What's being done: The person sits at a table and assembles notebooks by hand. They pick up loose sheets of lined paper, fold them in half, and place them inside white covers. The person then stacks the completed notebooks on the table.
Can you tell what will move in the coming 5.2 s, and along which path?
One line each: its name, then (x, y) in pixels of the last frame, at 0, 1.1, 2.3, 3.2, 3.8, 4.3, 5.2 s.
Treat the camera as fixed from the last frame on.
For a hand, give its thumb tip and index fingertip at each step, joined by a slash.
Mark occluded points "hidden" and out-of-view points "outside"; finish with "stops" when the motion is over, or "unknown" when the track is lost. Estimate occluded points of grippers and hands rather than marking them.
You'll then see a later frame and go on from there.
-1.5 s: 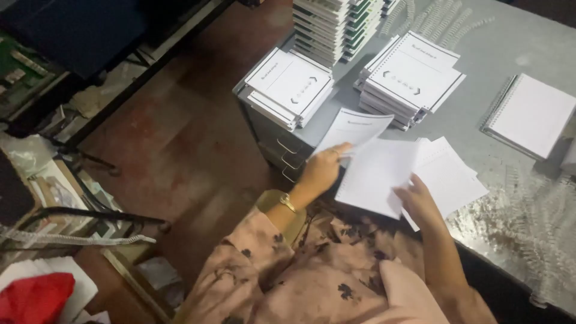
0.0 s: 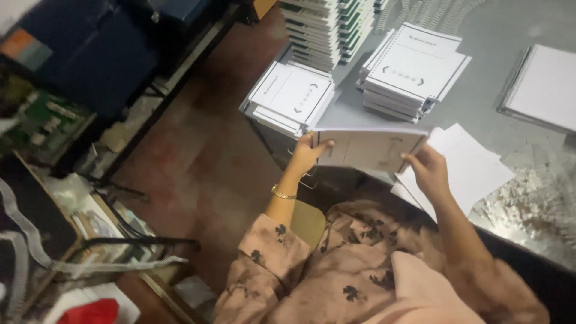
white booklet with printed cover: (371, 149) (372, 131) (427, 50) (426, 57) stops
white booklet with printed cover: (290, 94) (290, 94) (290, 94) (292, 88) (291, 83) (359, 134) (367, 150)
left hand: (336, 142)/(331, 135) (341, 130)/(328, 119) (335, 125)/(342, 128) (344, 136)/(345, 138) (334, 125)/(347, 130) (320, 117)/(335, 135) (347, 147)/(342, 140)
right hand: (404, 155)/(408, 147) (401, 135)/(406, 134) (444, 74)/(450, 68) (312, 122)/(312, 114) (319, 93)/(320, 89) (370, 168)/(372, 163) (371, 200)/(371, 200)

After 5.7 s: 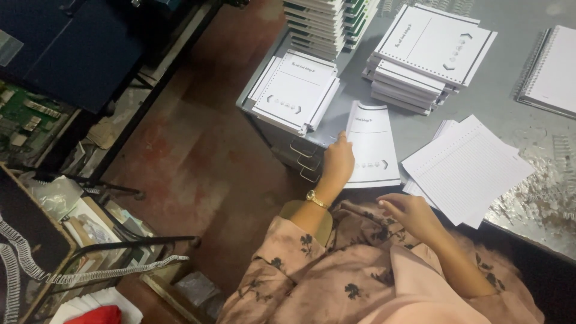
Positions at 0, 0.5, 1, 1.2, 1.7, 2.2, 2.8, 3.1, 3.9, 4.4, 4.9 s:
white booklet with printed cover: (370, 146) (362, 140) (354, 138) stops
thin bunch of lined sheets: (467, 170) (467, 170) (467, 170) (485, 173) (474, 175) (480, 171) (474, 167) (475, 165) (482, 158) stops
left hand: (347, 143)/(342, 135) (345, 137)/(334, 126) (361, 141)/(357, 127) (416, 180)/(423, 167) (466, 162)/(474, 157) (467, 161)/(478, 158) (465, 159)/(474, 157) (461, 149)/(464, 150) (470, 154)/(478, 150) (472, 154)/(480, 150) (462, 156)/(470, 143)
right hand: (378, 202)/(375, 200) (392, 195)/(387, 192) (466, 204)/(471, 199) (499, 216)/(494, 209) (491, 198)/(518, 189) (471, 191)/(523, 179) (473, 178)/(501, 155) (484, 165)/(490, 141) (468, 161)/(494, 136) stops

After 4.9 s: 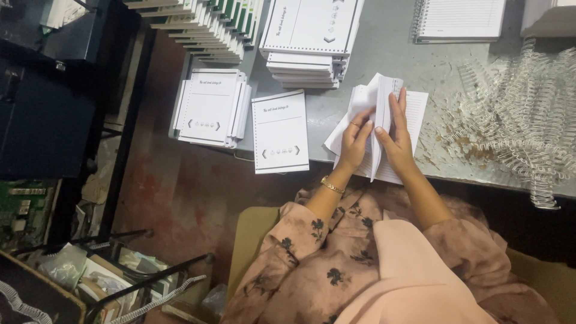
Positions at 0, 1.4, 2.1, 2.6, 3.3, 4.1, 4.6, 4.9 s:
left hand: (370, 121)/(375, 105) (372, 120)/(370, 98) (371, 119)/(375, 102) (373, 119)/(374, 103) (375, 120)/(377, 108) (375, 121)/(376, 115) (334, 163)/(330, 128) (290, 175)/(289, 141)
right hand: (375, 126)/(391, 92) (374, 126)/(391, 92) (374, 126)/(391, 91) (374, 126)/(391, 91) (373, 126)/(390, 91) (384, 141)/(403, 116) (399, 141)/(407, 133) (385, 142)/(386, 134)

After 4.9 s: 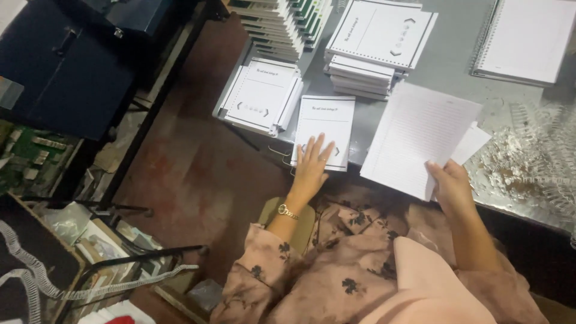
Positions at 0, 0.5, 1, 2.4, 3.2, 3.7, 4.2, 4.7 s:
white booklet with printed cover: (323, 132) (328, 138) (339, 184) (333, 128) (343, 128) (340, 128) (337, 127) (333, 156)
thin bunch of lined sheets: (419, 140) (357, 154) hidden hidden hidden hidden hidden hidden
left hand: (326, 176)/(334, 143) (328, 155)/(332, 148) (317, 175)/(294, 125) (316, 133)/(303, 126) (321, 135)/(308, 126) (318, 145)/(305, 136) (318, 137)/(309, 130) (310, 162)/(306, 153)
right hand: (429, 162)/(429, 155) (366, 146)/(373, 142) (358, 183)/(350, 166) (364, 127)/(366, 116) (360, 133)/(364, 126) (361, 139)/(363, 130) (359, 135)/(361, 132) (375, 145)/(367, 141)

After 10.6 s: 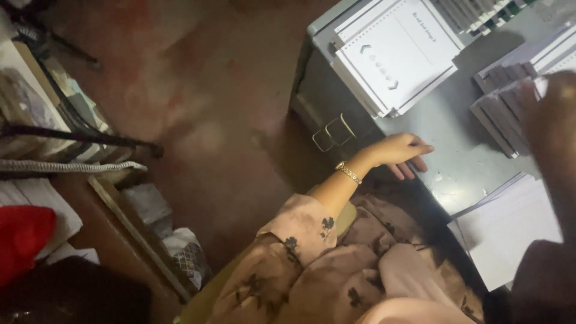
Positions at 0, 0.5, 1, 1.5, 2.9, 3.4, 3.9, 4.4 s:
white booklet with printed cover: (560, 61) (560, 75) (563, 74) (562, 79) (568, 97) stops
left hand: (433, 147)/(429, 150) (432, 147)/(428, 150) (433, 146)/(428, 148) (431, 147)/(427, 150) (434, 150)/(428, 152) (417, 110)/(419, 104) (388, 112)/(391, 92) (383, 88)/(382, 81)
right hand: (525, 80)/(549, 86) (533, 96)/(526, 107) (530, 89)/(528, 97) (534, 87)/(526, 95) (493, 143)/(511, 124) (491, 248)/(487, 240) (512, 294)/(512, 283) (519, 304)/(514, 297)

